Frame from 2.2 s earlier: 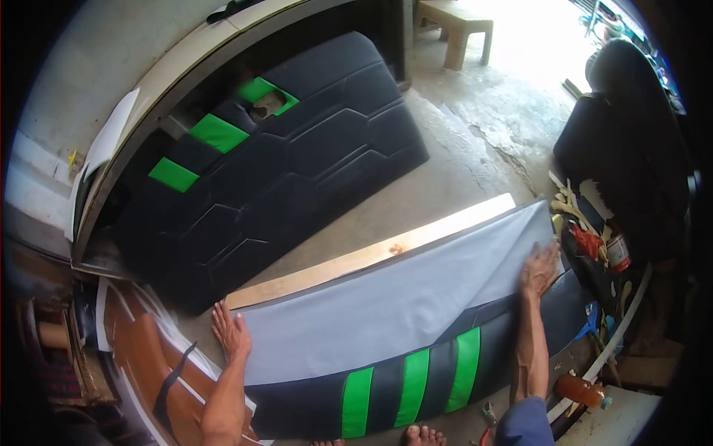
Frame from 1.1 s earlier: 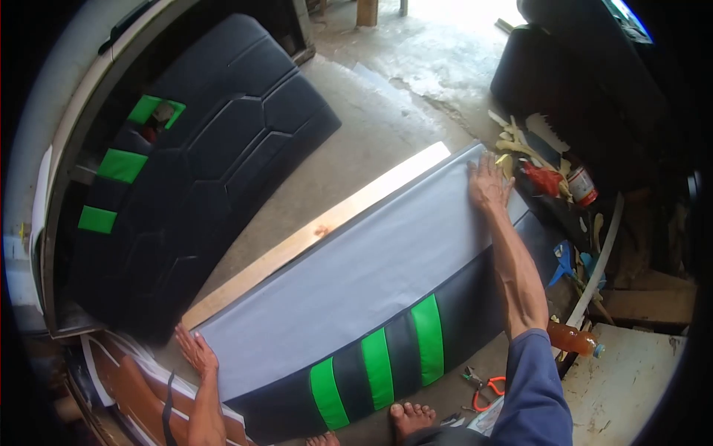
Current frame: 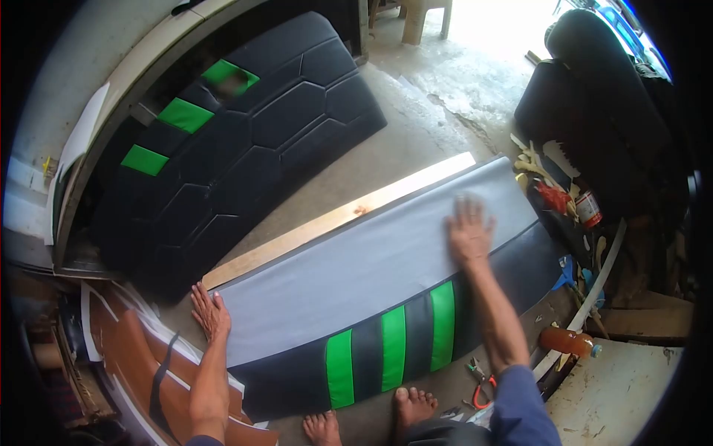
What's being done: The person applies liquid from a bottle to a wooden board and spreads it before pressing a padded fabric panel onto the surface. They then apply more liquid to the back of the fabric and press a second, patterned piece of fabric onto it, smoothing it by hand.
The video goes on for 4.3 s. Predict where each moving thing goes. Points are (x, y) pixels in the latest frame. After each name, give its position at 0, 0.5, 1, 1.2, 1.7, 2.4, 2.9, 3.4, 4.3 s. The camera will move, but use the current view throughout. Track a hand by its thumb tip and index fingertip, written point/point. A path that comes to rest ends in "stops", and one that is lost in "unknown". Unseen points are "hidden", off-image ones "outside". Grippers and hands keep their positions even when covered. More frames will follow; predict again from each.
grey and black padded fabric panel with green stripes: (384, 292) (378, 287) (363, 261) (372, 254) (384, 255) (378, 259) stops
plastic bottle of amber glue: (567, 342) (567, 342) (567, 342) (567, 342) (568, 344) (364, 394) (348, 379) (355, 387) (344, 388)
small yellowish glue applicator: hidden hidden hidden hidden hidden hidden hidden (547, 317) (378, 386)
left hand: (215, 295)/(197, 284) (347, 421)/(348, 393) (287, 333)/(280, 309) (329, 340)/(332, 317) (362, 359)/(352, 330) (384, 413)/(376, 388) (371, 393)/(358, 368) (377, 403)/(367, 386) (345, 404)/(329, 392)
right hand: (446, 225)/(460, 203) (491, 315)/(516, 306) (462, 296)/(474, 265) (476, 345)/(490, 326) (564, 340)/(584, 343) (460, 417)/(463, 406) (530, 386)/(532, 378) (543, 326)/(548, 318) (390, 400)/(389, 383)

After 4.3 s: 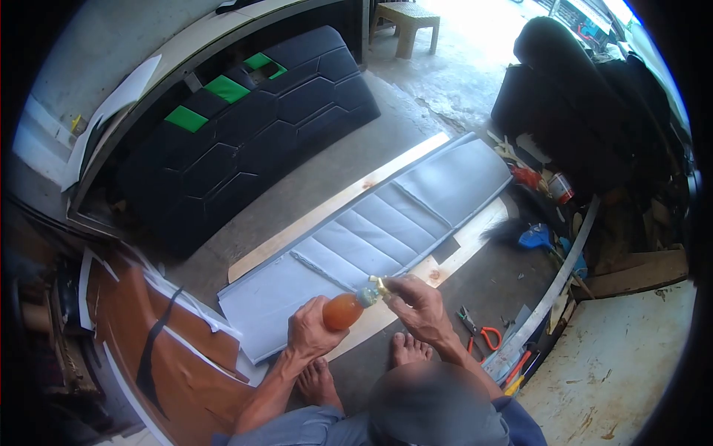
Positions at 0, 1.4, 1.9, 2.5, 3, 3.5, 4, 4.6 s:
plastic bottle of amber glue: (345, 310) (307, 294) (293, 293) (285, 292) (291, 295) (301, 299) (257, 293) (266, 293)
small yellowish glue applicator: (378, 283) (422, 249) (376, 267) (344, 276) (313, 289) (314, 275) (365, 239) (365, 248)
left hand: (346, 324)/(332, 309) (319, 306)/(306, 293) (308, 303)/(297, 291) (303, 306)/(293, 292) (307, 305)/(292, 291) (305, 311)/(289, 298) (271, 304)/(260, 296) (278, 304)/(265, 297)
right hand: (390, 298)/(387, 281) (417, 262)/(417, 256) (388, 271)/(386, 265) (363, 270)/(360, 265) (322, 289)/(320, 286) (320, 283)/(319, 275) (365, 246)/(368, 246) (361, 263)/(361, 259)

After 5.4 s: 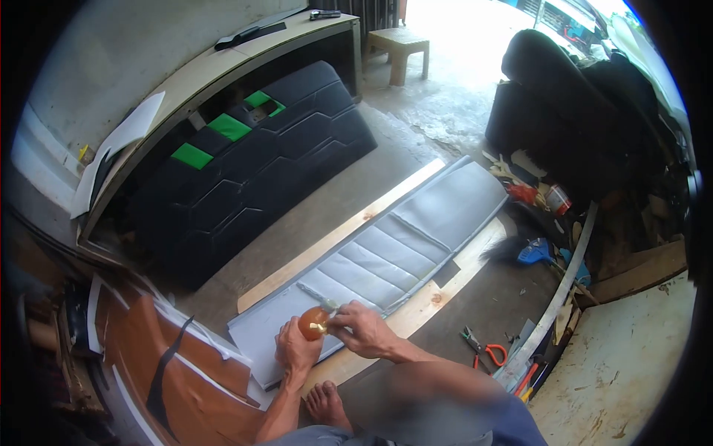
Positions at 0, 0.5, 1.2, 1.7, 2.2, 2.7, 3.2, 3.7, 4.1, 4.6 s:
plastic bottle of amber glue: (314, 322) (303, 320) (307, 321) (304, 328) (306, 335) (324, 331) (331, 328) (284, 326) (289, 324) (290, 323)
small yellowish glue applicator: (319, 327) (437, 246) (430, 252) (406, 298) (503, 258) (413, 257) (356, 307) (479, 219) (472, 221) (457, 220)
left hand: (320, 334)/(304, 325) (314, 330)/(301, 322) (319, 333)/(306, 323) (317, 339)/(302, 327) (321, 345)/(308, 331) (333, 342)/(317, 327) (333, 337)/(322, 326) (296, 324)/(278, 313) (302, 324)/(282, 311) (304, 324)/(286, 311)
right hand: (343, 315)/(337, 309) (434, 246)/(436, 246) (434, 254)/(432, 254) (408, 303)/(409, 297) (507, 257)/(506, 255) (426, 262)/(423, 253) (366, 315)/(363, 306) (478, 224)/(476, 223) (469, 228)/(467, 226) (456, 227)/(455, 227)

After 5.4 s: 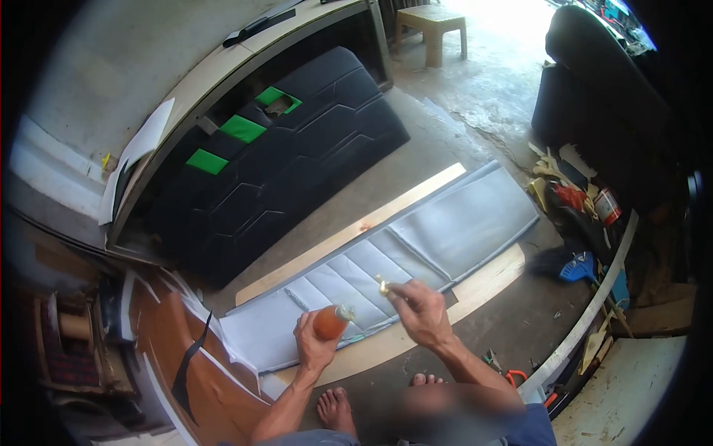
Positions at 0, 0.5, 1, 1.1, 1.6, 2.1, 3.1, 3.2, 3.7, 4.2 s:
plastic bottle of amber glue: (331, 322) (308, 322) (301, 330) (301, 330) (298, 335) (298, 338) (298, 338) (298, 339) (323, 335) (329, 334)
small yellowish glue applicator: (384, 288) (375, 291) (429, 245) (425, 246) (508, 222) (465, 221) (493, 232) (512, 213) (416, 279) (341, 320)
left hand: (341, 329)/(326, 314) (323, 330)/(309, 318) (319, 335)/(308, 325) (319, 336)/(307, 324) (317, 341)/(304, 327) (317, 343)/(302, 325) (316, 344)/(300, 325) (317, 346)/(301, 327) (335, 341)/(322, 324) (338, 344)/(324, 330)
right hand: (397, 293)/(394, 284) (391, 298)/(387, 289) (434, 243)/(436, 244) (436, 243)/(437, 242) (501, 224)/(503, 222) (480, 211)/(480, 211) (501, 232)/(501, 230) (500, 219)/(498, 220) (424, 290)/(423, 279) (354, 331)/(350, 319)

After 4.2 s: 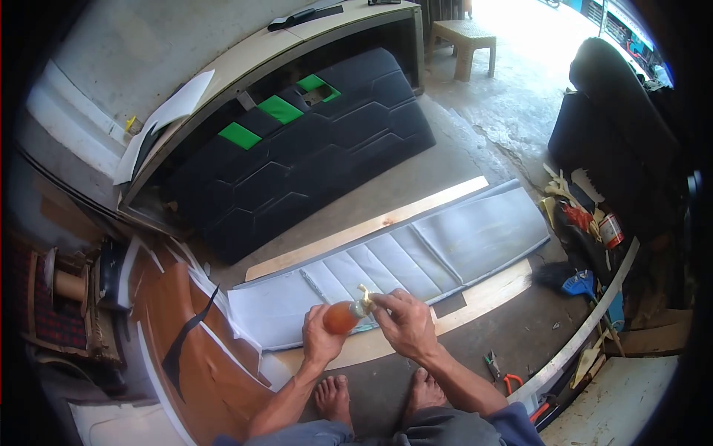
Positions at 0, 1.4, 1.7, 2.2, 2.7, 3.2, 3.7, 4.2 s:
grey and black padded fabric panel with green stripes: (388, 262) (388, 262) (388, 262) (388, 262) (425, 248) (454, 240) stops
long plywood board: (446, 321) (446, 321) (446, 321) (446, 321) (465, 305) (501, 278) (510, 260) (510, 260)
plastic bottle of amber glue: (344, 316) (318, 318) (321, 312) (317, 317) (308, 327) (314, 336) (345, 323) (326, 319)
small yellowish glue applicator: (365, 297) (441, 252) (423, 252) (491, 274) (493, 266) (469, 297) (375, 308) (464, 281)
left hand: (352, 326)/(340, 311) (334, 323)/(325, 312) (336, 322)/(327, 311) (330, 323)/(322, 310) (321, 333)/(308, 311) (330, 344)/(319, 323) (349, 336)/(336, 319) (346, 329)/(338, 318)
right hand: (377, 309)/(374, 297) (445, 263)/(442, 261) (432, 259)/(429, 256) (486, 279)/(488, 278) (495, 274)/(494, 262) (470, 305)/(472, 295) (385, 317)/(385, 306) (462, 288)/(462, 283)

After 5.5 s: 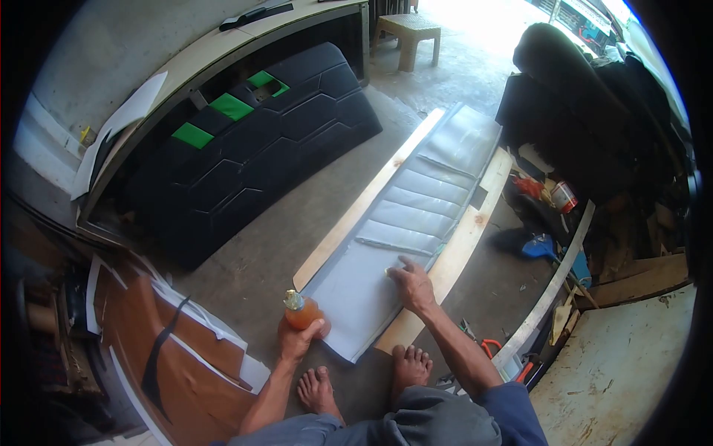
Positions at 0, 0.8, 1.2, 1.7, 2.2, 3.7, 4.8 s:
plastic bottle of amber glue: (303, 312) (323, 314) (328, 315) (323, 309) (288, 308) (276, 309) (278, 307)
small yellowish glue applicator: (389, 272) (460, 272) (357, 296) (338, 327) (360, 328) (380, 251) (412, 256)
left hand: (323, 321)/(313, 305) (331, 322)/(317, 306) (329, 324)/(315, 311) (321, 322)/(307, 310) (303, 318)/(291, 306) (295, 319)/(280, 310) (295, 314)/(284, 301)
right hand: (394, 278)/(390, 273) (467, 281)/(463, 274) (368, 305)/(365, 294) (354, 324)/(349, 315) (367, 326)/(368, 325) (380, 254)/(380, 252) (412, 259)/(414, 260)

